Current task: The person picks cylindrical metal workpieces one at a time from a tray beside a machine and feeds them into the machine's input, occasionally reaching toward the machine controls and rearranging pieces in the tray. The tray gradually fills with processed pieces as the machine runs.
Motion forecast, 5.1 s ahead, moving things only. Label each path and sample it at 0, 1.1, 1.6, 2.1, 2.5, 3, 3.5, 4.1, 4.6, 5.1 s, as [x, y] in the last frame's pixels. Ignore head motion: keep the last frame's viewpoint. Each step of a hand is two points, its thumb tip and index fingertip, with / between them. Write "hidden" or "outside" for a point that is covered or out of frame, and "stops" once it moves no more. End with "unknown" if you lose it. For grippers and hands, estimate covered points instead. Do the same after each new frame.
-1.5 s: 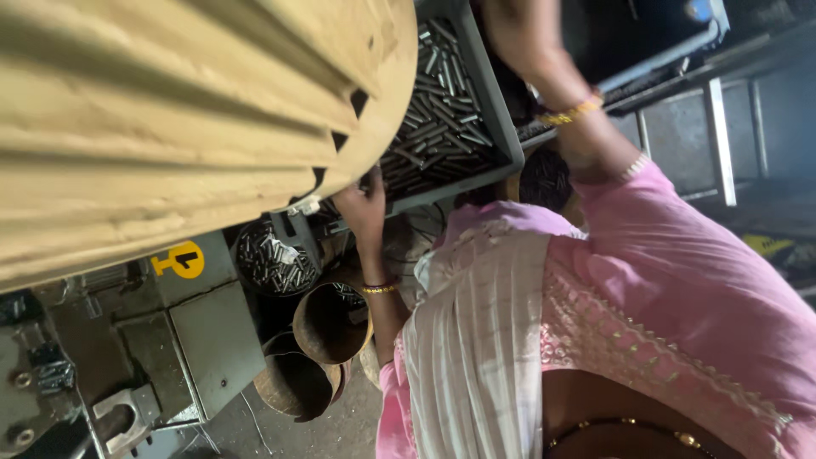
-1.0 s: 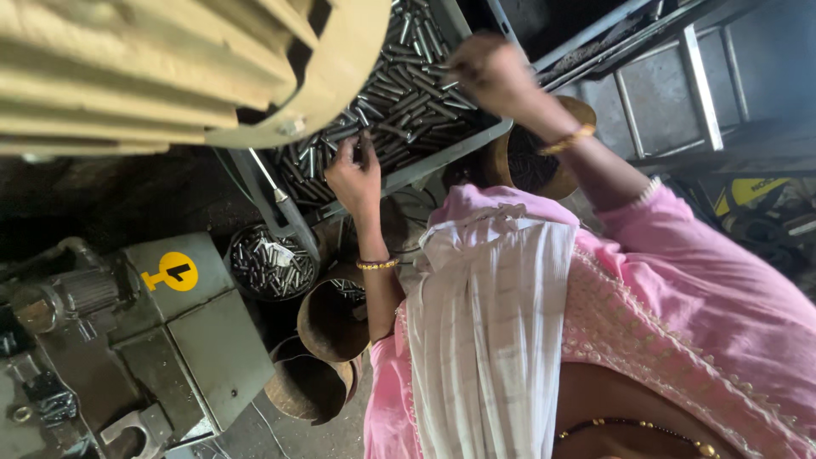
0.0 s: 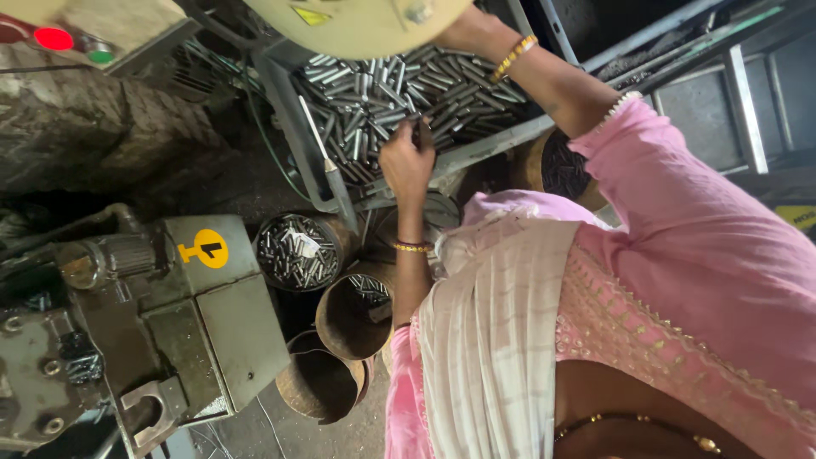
left hand: [425, 116]/[419, 117] [422, 117]/[412, 130] [414, 127]/[401, 138] [425, 97]/[412, 101] outside outside [262, 139]/[236, 138] [175, 48]/[132, 49] [159, 53]/[113, 50] [353, 127]/[332, 116]
right hand: [408, 51]/[396, 30] outside unknown

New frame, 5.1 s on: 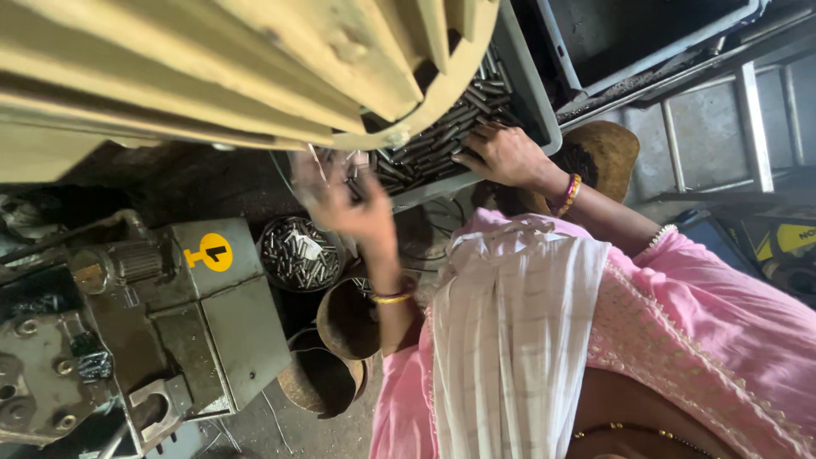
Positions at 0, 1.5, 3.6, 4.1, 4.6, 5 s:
left hand: [352, 157]/[331, 148] [387, 154]/[386, 144] [422, 114]/[413, 113] [402, 183]/[391, 182] [409, 163]/[394, 158] [408, 149]/[397, 151]

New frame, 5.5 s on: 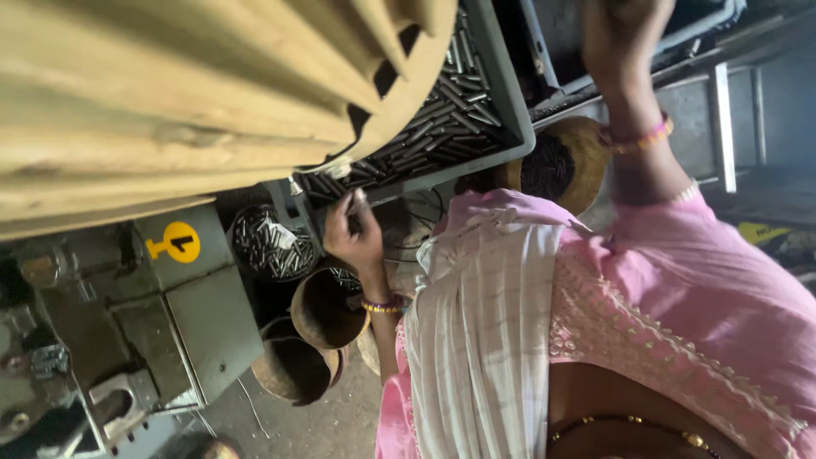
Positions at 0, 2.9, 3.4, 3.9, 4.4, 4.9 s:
left hand: [361, 190]/[354, 187] [363, 149]/[347, 149] [363, 151]/[348, 148] [366, 158]/[355, 155] outside outside

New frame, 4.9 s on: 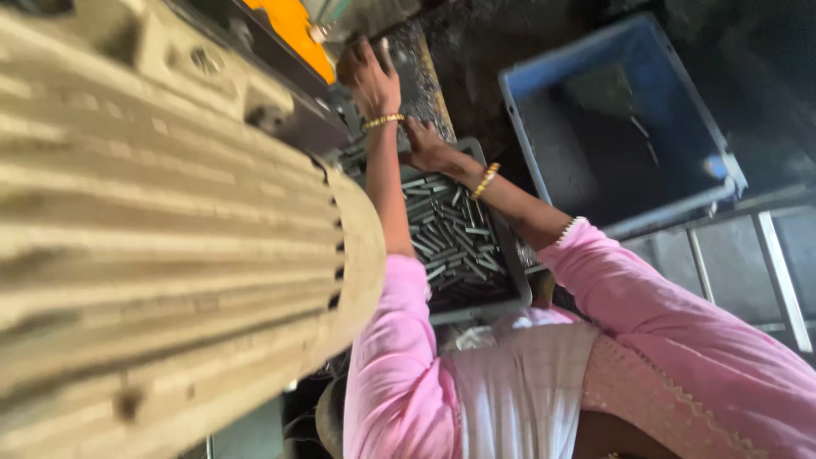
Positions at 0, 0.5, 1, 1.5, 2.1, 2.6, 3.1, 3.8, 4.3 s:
left hand: [389, 13]/[364, 8] [277, 264]/[257, 251] [217, 200]/[176, 214] [300, 313]/[269, 269] [280, 354]/[320, 276] [289, 353]/[331, 273] [309, 354]/[348, 272] [354, 343]/[404, 260] [368, 322]/[416, 247]
right hand: [376, 162]/[381, 107] [445, 310]/[447, 288] [444, 309]/[456, 285] [441, 305]/[460, 288] [401, 341]/[381, 318] [404, 339]/[388, 322] [420, 329]/[403, 314] [448, 333]/[443, 320] [455, 317]/[451, 306]

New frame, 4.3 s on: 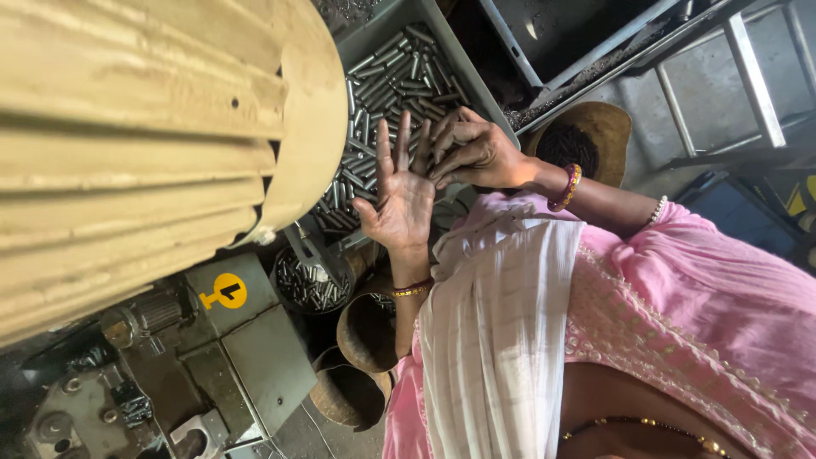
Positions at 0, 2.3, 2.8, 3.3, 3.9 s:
left hand: [353, 206]/[383, 119] [368, 175]/[362, 174] [366, 172]/[363, 175] [374, 171]/[369, 173] [376, 168]/[368, 175]

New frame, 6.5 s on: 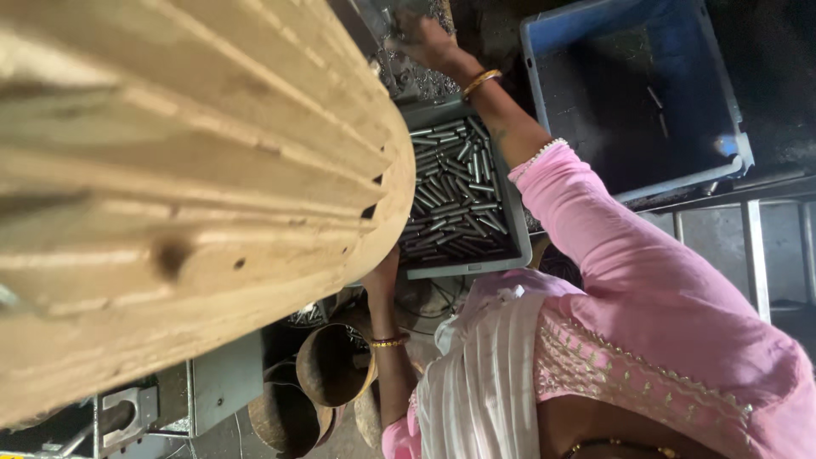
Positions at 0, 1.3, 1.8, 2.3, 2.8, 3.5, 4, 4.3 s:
left hand: [391, 232]/[384, 227] [430, 136]/[418, 134] [231, 162]/[223, 173] [221, 159]/[142, 166] [406, 244]/[399, 234] [407, 238]/[394, 231] stops
right hand: [356, 35]/[372, 10] [426, 128]/[430, 68] [462, 192]/[455, 168] [452, 185]/[452, 163] [416, 138]/[414, 123] [448, 191]/[452, 179] [458, 222]/[467, 216] [458, 222]/[468, 216]

